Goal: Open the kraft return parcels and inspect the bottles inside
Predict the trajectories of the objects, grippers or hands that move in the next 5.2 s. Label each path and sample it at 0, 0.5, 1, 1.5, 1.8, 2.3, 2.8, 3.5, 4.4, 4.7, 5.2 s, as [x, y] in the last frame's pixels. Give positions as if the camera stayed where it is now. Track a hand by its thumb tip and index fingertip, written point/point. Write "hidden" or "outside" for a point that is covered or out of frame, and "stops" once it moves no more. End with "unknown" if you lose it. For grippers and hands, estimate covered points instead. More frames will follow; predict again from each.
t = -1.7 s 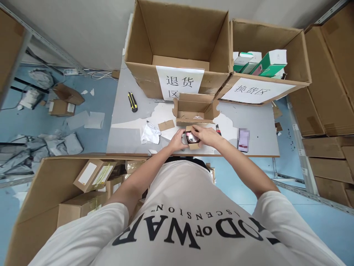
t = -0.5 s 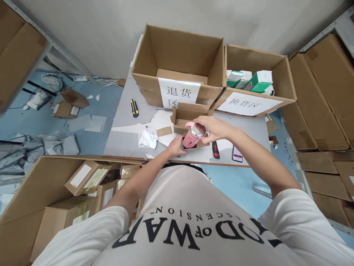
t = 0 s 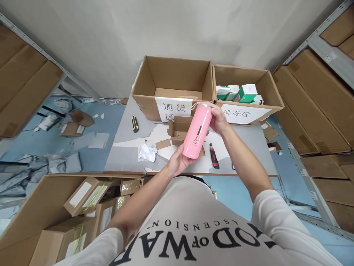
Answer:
pink bottle: [197, 131] [195, 134] [195, 129] [196, 132] [196, 133] [197, 131] [197, 133] [190, 149] [184, 157] [185, 156] hidden
green and white product box: [195, 154] [195, 154] [195, 154] [195, 154] [195, 154] [195, 154] [195, 154] [180, 155] [181, 156] [182, 155] [186, 153]
left hand: [182, 146]/[193, 142] [191, 153]/[188, 144] [182, 143]/[197, 147] [189, 152]/[189, 146] [194, 154]/[186, 145] [189, 152]/[189, 146] [195, 159]/[184, 146] [188, 165]/[183, 147] [189, 165]/[184, 148] [189, 164]/[184, 148] [185, 157]/[184, 149]
right hand: [213, 109]/[199, 105] [204, 111]/[196, 112] [207, 105]/[200, 107] [212, 101]/[200, 107] [200, 111]/[200, 112] [211, 110]/[200, 108] [205, 116]/[199, 109] [201, 155]/[196, 140] [190, 162]/[183, 154] [189, 155]/[182, 154] [199, 150]/[197, 141]

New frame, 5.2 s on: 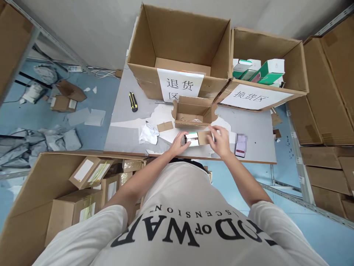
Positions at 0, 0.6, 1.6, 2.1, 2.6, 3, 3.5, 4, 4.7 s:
green and white product box: [193, 139] [188, 140] [192, 140] [228, 123] [316, 61] [290, 71] [276, 81] stops
crumpled white paper: [149, 133] [149, 133] [149, 133] [149, 133] [149, 133] [149, 133] [149, 133] [150, 132] [163, 130]
left hand: [190, 143]/[189, 134] [191, 148]/[187, 131] [190, 149]/[188, 132] [187, 147]/[185, 134] [185, 145]/[181, 136] [184, 145]/[180, 138] [167, 142]/[164, 137] [153, 136]/[141, 127] [177, 135]/[177, 123]
right hand: [206, 136]/[205, 126] [187, 147]/[187, 132] [193, 148]/[190, 141] [232, 127]/[235, 112] [320, 55]/[338, 55] [285, 72]/[299, 70] [279, 81]/[285, 84] unknown

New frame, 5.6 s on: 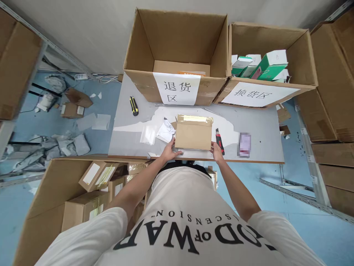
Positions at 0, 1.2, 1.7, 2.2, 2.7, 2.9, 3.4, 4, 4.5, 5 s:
red and black utility knife: [220, 141] [220, 141] [219, 140] [223, 121] [189, 128] [190, 129] [224, 137] [238, 133] [223, 138] [225, 143]
left hand: [181, 152]/[176, 137] [186, 136]/[176, 133] [184, 135]/[176, 133] [184, 135]/[175, 133] [184, 135]/[176, 133] [184, 135]/[176, 133] [185, 136]/[177, 134] [185, 136]/[177, 134] [186, 137]/[177, 134] [163, 134]/[148, 129]
right hand: [213, 144]/[209, 143] [212, 137]/[213, 139] [217, 139]/[221, 138] [221, 132]/[223, 120] [196, 130]/[185, 126] [201, 132]/[189, 129] [235, 141]/[222, 134] [242, 142]/[241, 131] [222, 145]/[226, 139] [209, 140]/[213, 131]

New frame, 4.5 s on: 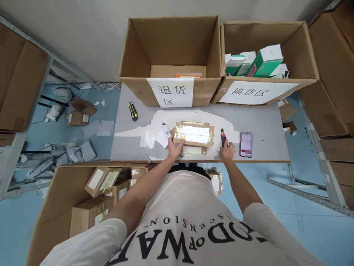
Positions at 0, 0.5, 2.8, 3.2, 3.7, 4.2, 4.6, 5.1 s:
small kraft mailer box: [194, 135] [196, 135] [224, 184] stops
crumpled white paper: [163, 135] [163, 135] [224, 175] hidden hidden hidden hidden hidden
clear plastic bag: [148, 138] [149, 136] [196, 141] [197, 145] [203, 147] [233, 204] hidden hidden
left hand: [184, 140]/[176, 137] [162, 137]/[148, 133] [232, 175]/[229, 181] [208, 155]/[208, 144] [204, 148]/[204, 148] [232, 183]/[234, 178] [226, 150]/[224, 145] [167, 148]/[162, 137]
right hand: [222, 146]/[227, 140] [207, 142]/[212, 133] [267, 249]/[256, 230] [223, 169]/[226, 162] [203, 149]/[211, 142] [236, 206]/[240, 206] [249, 167]/[255, 163] [210, 131]/[213, 122]

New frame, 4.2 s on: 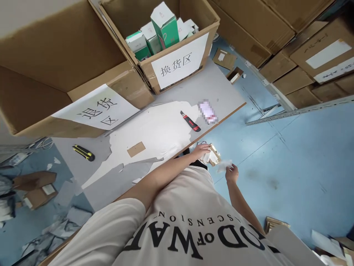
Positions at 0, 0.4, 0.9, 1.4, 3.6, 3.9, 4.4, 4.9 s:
large taped kraft parcel: outside outside outside outside outside outside outside [135, 175]
left hand: [211, 152]/[211, 147] [186, 131]/[185, 127] [129, 169]/[121, 161] [117, 248]/[110, 243] outside outside outside [115, 225]/[109, 208]
right hand: [226, 165]/[230, 163] [214, 131]/[218, 124] [161, 124]/[161, 113] [116, 192]/[113, 179] outside outside [107, 264]/[96, 244] [157, 172]/[149, 154]

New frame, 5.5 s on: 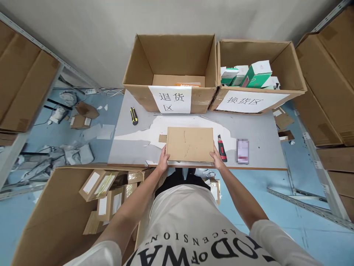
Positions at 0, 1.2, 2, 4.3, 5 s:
left hand: [169, 153]/[167, 144] [169, 146]/[167, 153] [165, 147]/[168, 146] [168, 155]/[168, 155] [171, 143]/[168, 149]
right hand: [210, 152]/[210, 140] [211, 150]/[212, 154] [216, 154]/[214, 148] [207, 162]/[206, 153] [208, 147]/[212, 149]

